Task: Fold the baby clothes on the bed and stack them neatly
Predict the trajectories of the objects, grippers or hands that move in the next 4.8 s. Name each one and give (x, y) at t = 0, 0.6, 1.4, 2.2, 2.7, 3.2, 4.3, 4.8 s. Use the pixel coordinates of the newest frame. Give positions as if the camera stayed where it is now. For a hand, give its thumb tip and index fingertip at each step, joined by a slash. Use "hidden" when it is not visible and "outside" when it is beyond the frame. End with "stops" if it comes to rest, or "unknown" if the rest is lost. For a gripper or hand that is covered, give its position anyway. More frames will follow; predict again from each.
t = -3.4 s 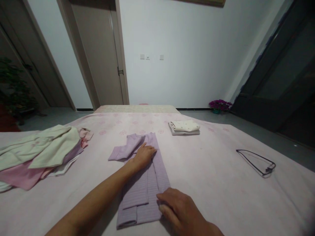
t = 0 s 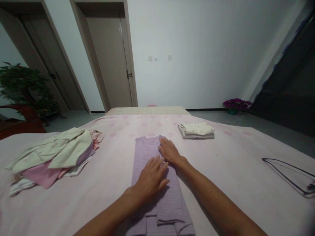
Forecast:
lilac ribbed baby shirt: (156, 184) (156, 183) (155, 186) (155, 186) (154, 159) (152, 159) stops
left hand: (167, 182)/(169, 167) (163, 194)/(164, 171) (127, 198)/(137, 194) (134, 192)/(140, 192) (138, 161)/(140, 161) unknown
right hand: (160, 147)/(160, 140) (158, 150)/(159, 141) (184, 199)/(173, 191) (175, 206)/(166, 192) (169, 158)/(166, 156) (169, 155)/(166, 156) (166, 166)/(165, 154) (176, 177)/(163, 163)

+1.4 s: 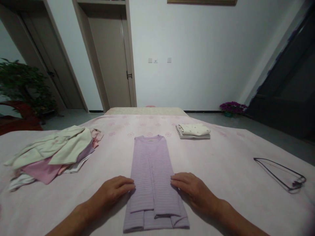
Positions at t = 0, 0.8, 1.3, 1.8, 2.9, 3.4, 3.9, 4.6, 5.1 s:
lilac ribbed baby shirt: (154, 181) (153, 181) (153, 157) (151, 157) (151, 158) (150, 157) (152, 156) (149, 165) (150, 157)
left hand: (127, 192)/(136, 189) (133, 186)/(139, 187) (138, 158)/(139, 158) unknown
right hand: (180, 193)/(170, 186) (172, 199)/(164, 186) (167, 155)/(164, 154) (167, 152)/(164, 154) (164, 163)/(164, 152) (173, 174)/(161, 161) (172, 167)/(166, 158) (167, 175)/(162, 162) (164, 157)/(165, 148)

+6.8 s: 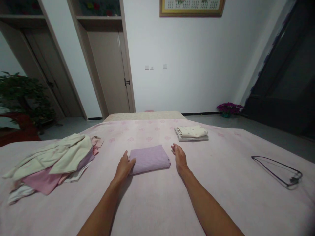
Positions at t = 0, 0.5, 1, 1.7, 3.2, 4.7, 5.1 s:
lilac ribbed baby shirt: (149, 160) (150, 163) (151, 160) (151, 165) (195, 129) stops
left hand: (134, 158)/(128, 151) (139, 157)/(140, 158) (141, 156)/(142, 151) (135, 168)/(147, 158) (140, 157)/(142, 153) (140, 158)/(143, 156) (139, 158)/(143, 156)
right hand: (177, 146)/(173, 143) (166, 151)/(165, 148) (164, 152)/(163, 146) (154, 174)/(145, 153) (197, 131)/(199, 129) (184, 137)/(183, 129) (176, 145)/(174, 137)

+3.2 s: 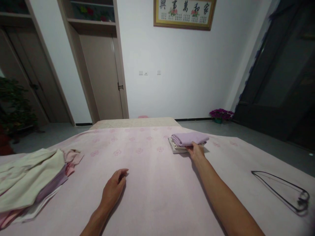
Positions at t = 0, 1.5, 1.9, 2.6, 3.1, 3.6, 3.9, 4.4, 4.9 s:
cream patterned shirt with purple collar: (17, 169) (17, 169) (17, 169) (17, 169) (0, 180) (35, 170) (123, 197) stops
left hand: (124, 178)/(127, 171) (124, 179)/(129, 176) (124, 179)/(128, 176) (97, 176)/(102, 166) (27, 170)/(14, 169) (74, 156)/(80, 158) (118, 195)/(123, 185) (106, 197)/(107, 193) (117, 206)/(122, 199)
right hand: (192, 142)/(194, 139) (178, 149)/(176, 139) (168, 159)/(167, 149) (156, 184)/(156, 173) (157, 184)/(157, 173) (159, 183)/(157, 174) (170, 173)/(165, 170) (158, 186)/(161, 178) (157, 184)/(159, 183)

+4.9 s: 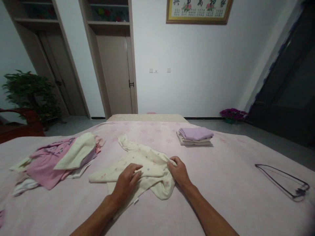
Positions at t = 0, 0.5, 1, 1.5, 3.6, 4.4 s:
cream patterned shirt with purple collar: (142, 172) (132, 172) (140, 180) (129, 175) (151, 180) (151, 180)
left hand: (139, 172)/(143, 169) (149, 176)/(149, 165) (140, 155)/(146, 152) (126, 143)/(134, 140) (144, 155)/(144, 150) (146, 157)/(144, 149)
right hand: (169, 162)/(170, 163) (155, 169)/(148, 170) (157, 168)/(157, 152) (156, 165)/(154, 157) unknown

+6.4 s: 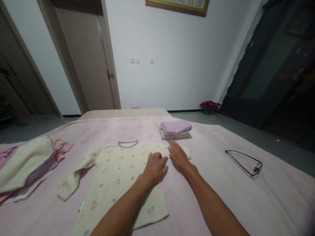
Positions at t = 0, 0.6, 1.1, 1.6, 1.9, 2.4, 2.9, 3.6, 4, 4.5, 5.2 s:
left hand: (167, 167)/(167, 161) (155, 165)/(160, 161) (70, 170)/(71, 168) (51, 162)/(54, 158) (86, 167)/(92, 158) (64, 165)/(68, 163) unknown
right hand: (171, 149)/(169, 143) (178, 152)/(181, 145) (176, 153)/(176, 148) (177, 153)/(177, 149) (177, 153)/(177, 148) (177, 153)/(177, 148) (177, 153)/(177, 148) (177, 152)/(177, 148) (146, 151)/(148, 143) (137, 147)/(141, 140) (130, 156)/(137, 146)

